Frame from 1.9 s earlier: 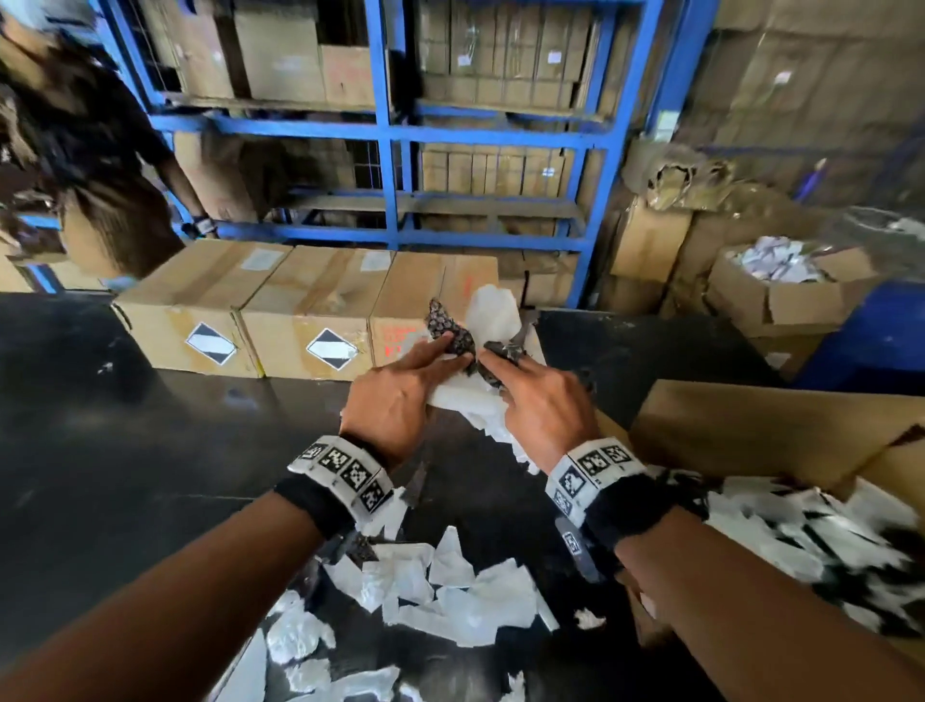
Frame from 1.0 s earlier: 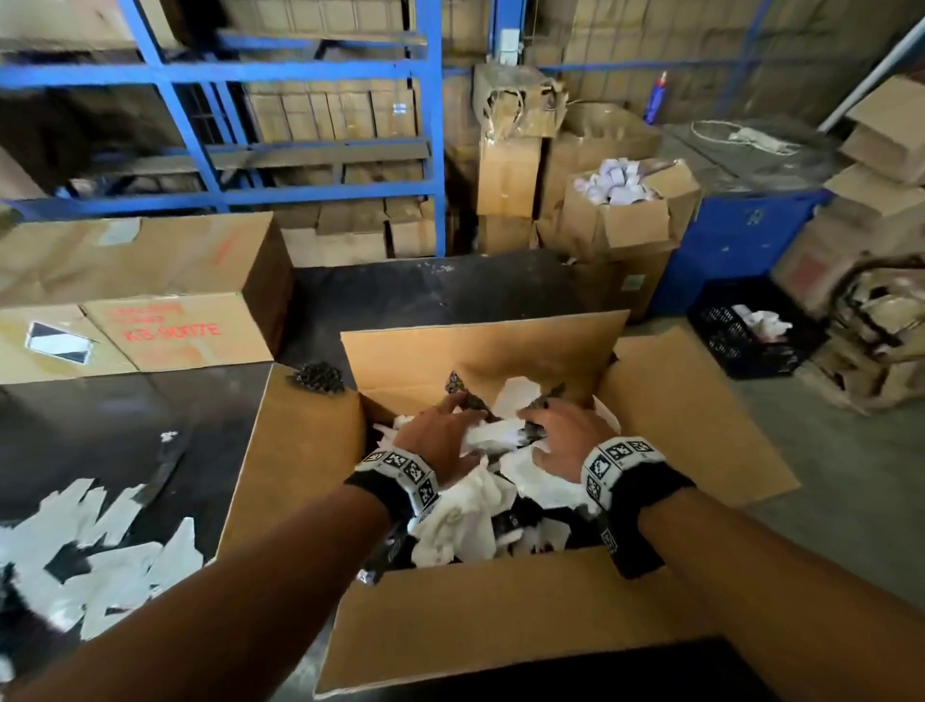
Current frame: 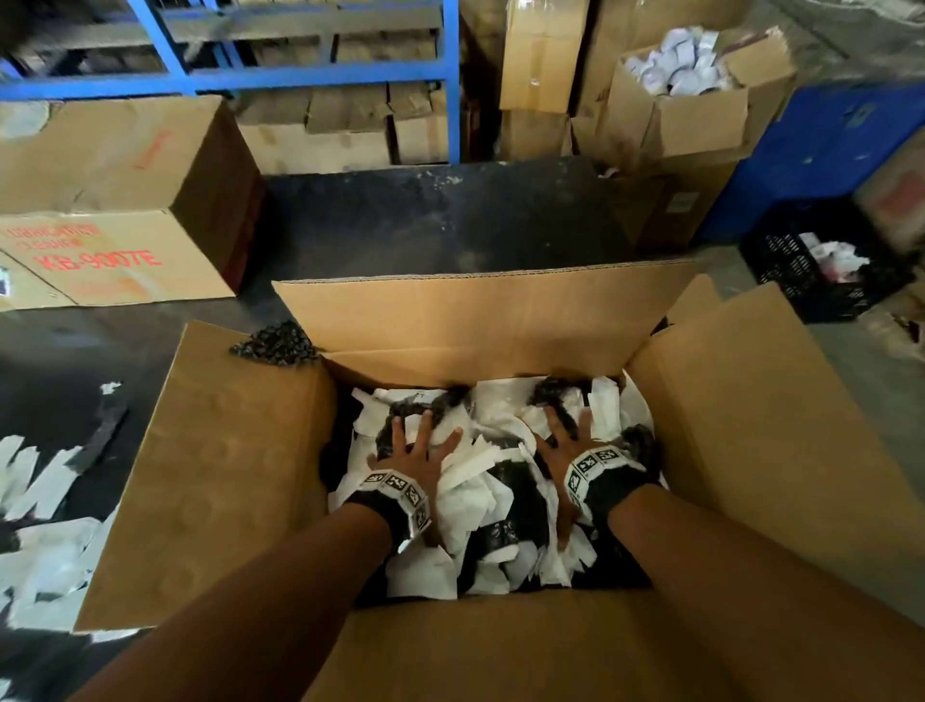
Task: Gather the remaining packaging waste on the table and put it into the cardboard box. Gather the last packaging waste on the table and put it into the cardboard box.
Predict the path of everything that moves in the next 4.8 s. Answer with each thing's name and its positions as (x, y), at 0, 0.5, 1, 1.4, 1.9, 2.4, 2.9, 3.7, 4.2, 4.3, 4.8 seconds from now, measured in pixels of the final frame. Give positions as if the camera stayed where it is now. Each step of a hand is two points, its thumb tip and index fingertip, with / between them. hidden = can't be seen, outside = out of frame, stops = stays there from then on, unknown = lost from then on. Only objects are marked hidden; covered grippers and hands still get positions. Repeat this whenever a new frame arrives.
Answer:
black bubble wrap scrap: (276, 344) (276, 344) (276, 344) (297, 345) (313, 367) hidden hidden hidden hidden hidden hidden
large bunch of white packaging scraps: (43, 572) (43, 572) (43, 572) (43, 572) (43, 572) (43, 572) (43, 572) (43, 572) (43, 572) outside (1, 602)
left hand: (437, 545)/(459, 431) (447, 545)/(458, 422) (413, 444)/(395, 393) (299, 375)/(296, 324) (294, 382)/(310, 367) (445, 538)/(461, 411) (448, 559)/(458, 427) (173, 465)/(166, 363) outside outside outside
right hand: (563, 514)/(523, 422) (554, 532)/(516, 410) (545, 509)/(523, 425) (545, 503)/(525, 424) (542, 508)/(525, 411) (555, 520)/(523, 406) (544, 531)/(514, 420) (152, 427)/(184, 375) outside outside (5, 627)/(58, 557)

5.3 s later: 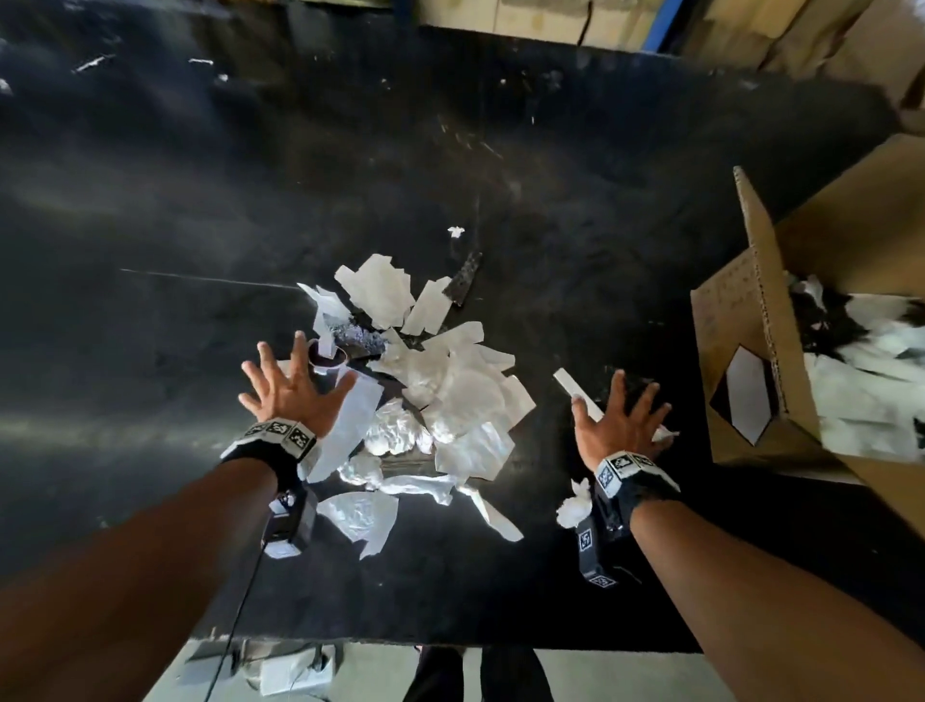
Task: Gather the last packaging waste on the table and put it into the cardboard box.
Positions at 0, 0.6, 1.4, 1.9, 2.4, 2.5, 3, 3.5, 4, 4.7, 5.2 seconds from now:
large bunch of white packaging scraps: (434, 412) (431, 406) (426, 421) (423, 428) (400, 447) (404, 446) (405, 430) (402, 416) (398, 404) (400, 316) outside
small bunch of white and black packaging scraps: (390, 297) (390, 297) (398, 270) (406, 316) stops
left hand: (353, 370)/(299, 334) (390, 338)/(345, 299) (428, 308)/(413, 259) (429, 402)/(429, 344) (359, 568)/(379, 423) (362, 551)/(381, 414) (392, 514)/(407, 377) (392, 450)/(406, 375) (388, 455)/(400, 392) (355, 382)/(409, 288) (881, 194)/outside
right hand: (576, 398)/(619, 376) (500, 383)/(522, 349) (426, 264)/(433, 232) (431, 373)/(424, 337) (482, 550)/(456, 421) (470, 533)/(445, 408) (457, 491)/(410, 354) (415, 441)/(390, 355) (434, 410)/(409, 372) (468, 341)/(426, 266) outside

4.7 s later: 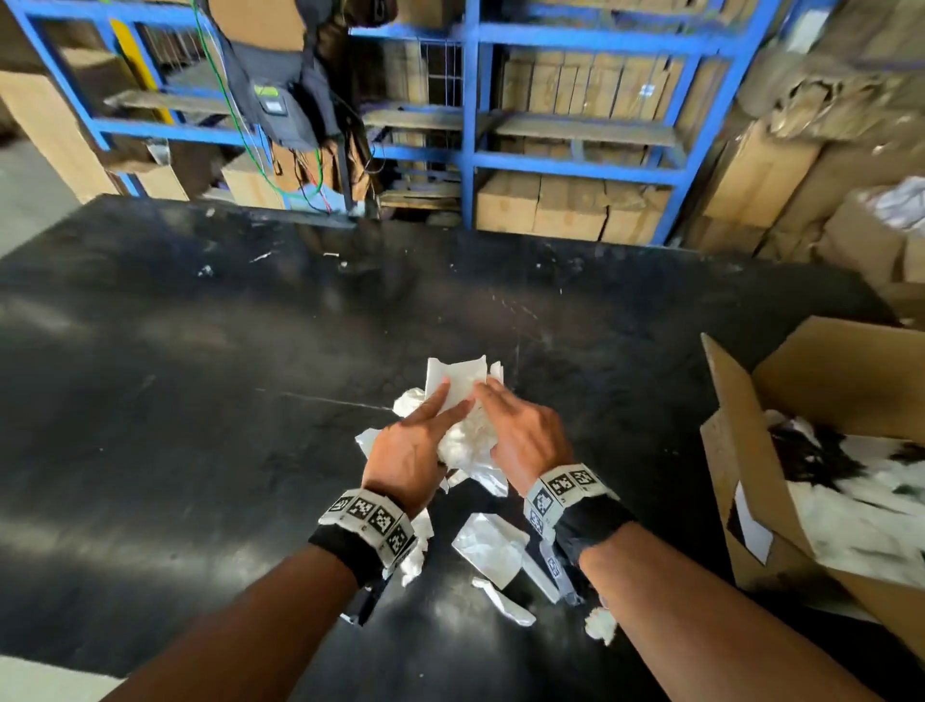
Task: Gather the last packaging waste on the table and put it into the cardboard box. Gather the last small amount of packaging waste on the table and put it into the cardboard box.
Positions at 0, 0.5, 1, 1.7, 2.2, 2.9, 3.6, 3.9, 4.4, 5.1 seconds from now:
large bunch of white packaging scraps: (462, 423) (799, 330) outside outside (863, 510) (885, 523) (919, 501) hidden hidden hidden
small bunch of white and black packaging scraps: (458, 434) (458, 434) (458, 434) (458, 434) (458, 434) (458, 434) (458, 434) (458, 434) (458, 434) (456, 468)
left hand: (428, 468)/(469, 405) (728, 360)/(792, 296) outside outside (890, 567)/(829, 466) (886, 564)/(828, 473) (888, 435)/(874, 358) (708, 426)/(685, 357) (453, 574)/(410, 506) (462, 508)/(433, 441)
right hand: (507, 444)/(480, 392) (816, 356)/(811, 269) outside outside outside/(873, 467) outside (915, 401)/(902, 363) (742, 383)/(728, 349) (539, 641)/(571, 559) (479, 538)/(490, 475)

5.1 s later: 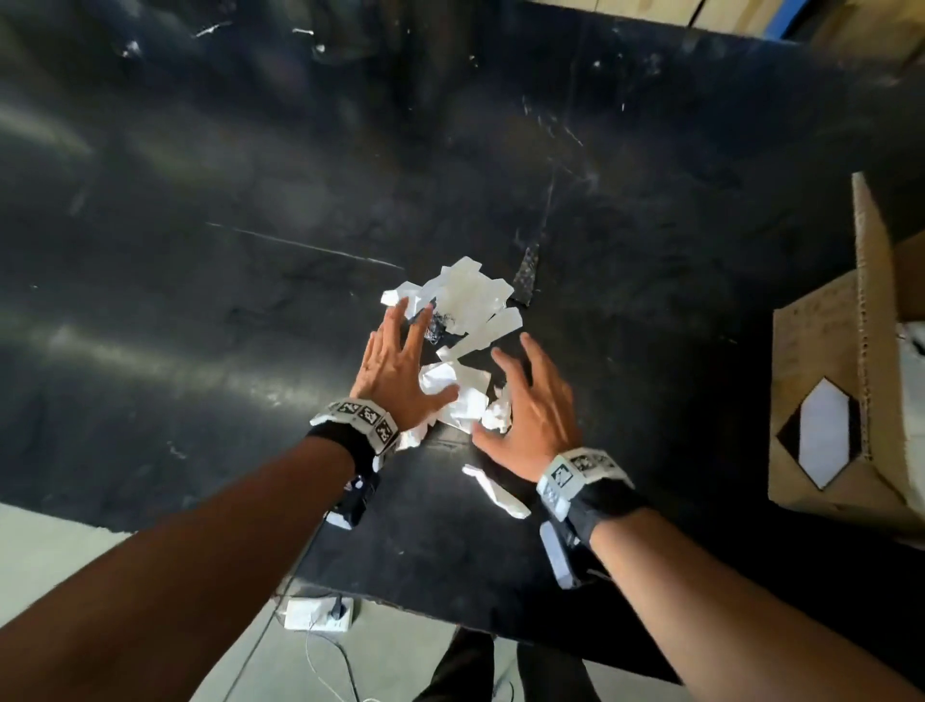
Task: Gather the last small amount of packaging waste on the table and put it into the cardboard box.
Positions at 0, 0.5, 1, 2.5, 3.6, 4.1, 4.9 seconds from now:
small bunch of white and black packaging scraps: (457, 340) (457, 350) (453, 388) (446, 378) (519, 381) (516, 380) (536, 389)
left hand: (458, 391)/(427, 309) (471, 374)/(454, 294) (425, 456)/(444, 351) (432, 402)/(443, 365) (495, 415)/(514, 365) (498, 413)/(516, 364) (513, 403)/(552, 371)
right hand: (474, 429)/(495, 357) (466, 324)/(474, 267) (493, 500)/(452, 377) (465, 372)/(442, 361) (551, 411)/(529, 376) (554, 408)/(528, 378) (568, 411)/(549, 387)

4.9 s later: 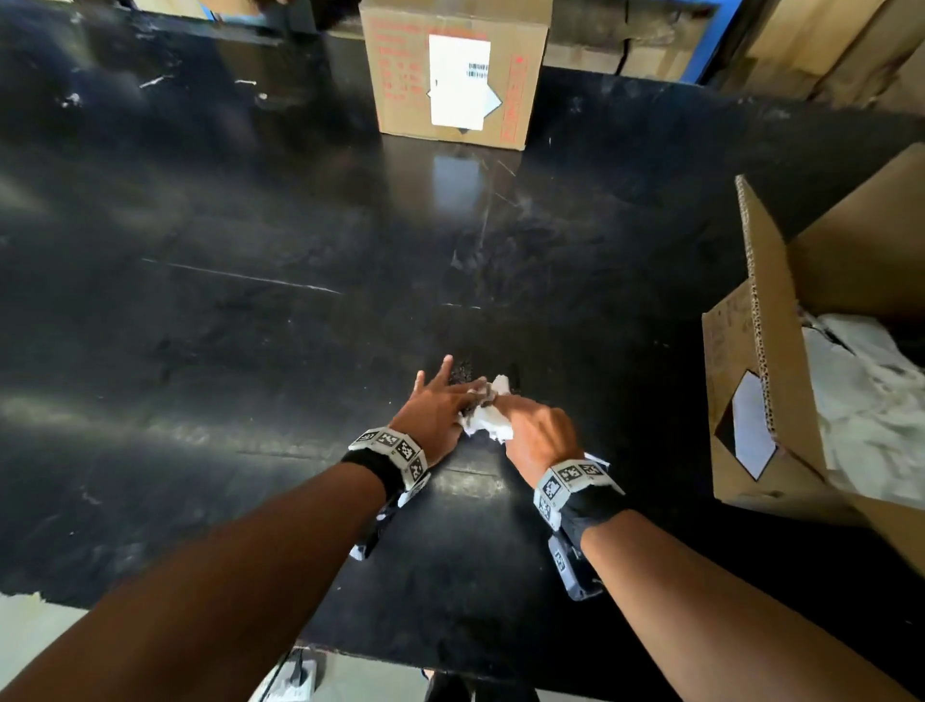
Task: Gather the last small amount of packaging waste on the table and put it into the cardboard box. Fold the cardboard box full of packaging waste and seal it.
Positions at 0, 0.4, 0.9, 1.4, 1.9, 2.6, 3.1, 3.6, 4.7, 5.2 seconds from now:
small bunch of white and black packaging scraps: (486, 408) (485, 418) (481, 384) (527, 280) outside outside outside (889, 424) hidden hidden
large cardboard box with open flaps: (838, 398) (838, 398) (838, 398) (838, 398) (838, 398) (838, 398) (838, 398) (838, 398) (838, 398) outside
left hand: (454, 419)/(492, 384) (449, 424)/(489, 401) (450, 401)/(474, 370) (504, 296)/(523, 257) (901, 94)/outside outside outside (848, 456)/(844, 366) outside (830, 396)/(824, 256)
right hand: (510, 423)/(489, 400) (522, 456)/(493, 420) (516, 405)/(487, 373) (564, 303)/(532, 265) outside outside outside outside/(912, 369) outside outside

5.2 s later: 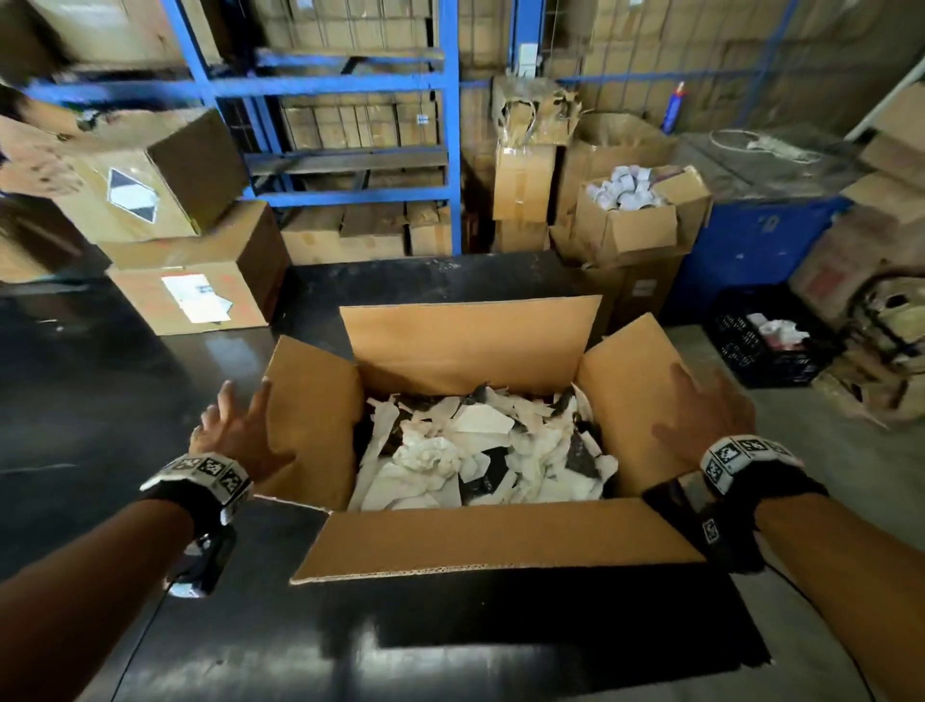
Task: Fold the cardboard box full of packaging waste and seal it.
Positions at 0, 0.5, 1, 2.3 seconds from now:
large cardboard box with open flaps: (477, 449) (480, 455) (481, 456) (483, 422)
left hand: (302, 453)/(270, 377) (365, 444)/(366, 409) (333, 555)/(363, 490) (428, 483)/(399, 434)
right hand: (648, 424)/(675, 364) (599, 432)/(593, 393) (655, 535)/(599, 459) (533, 339)/(557, 299)

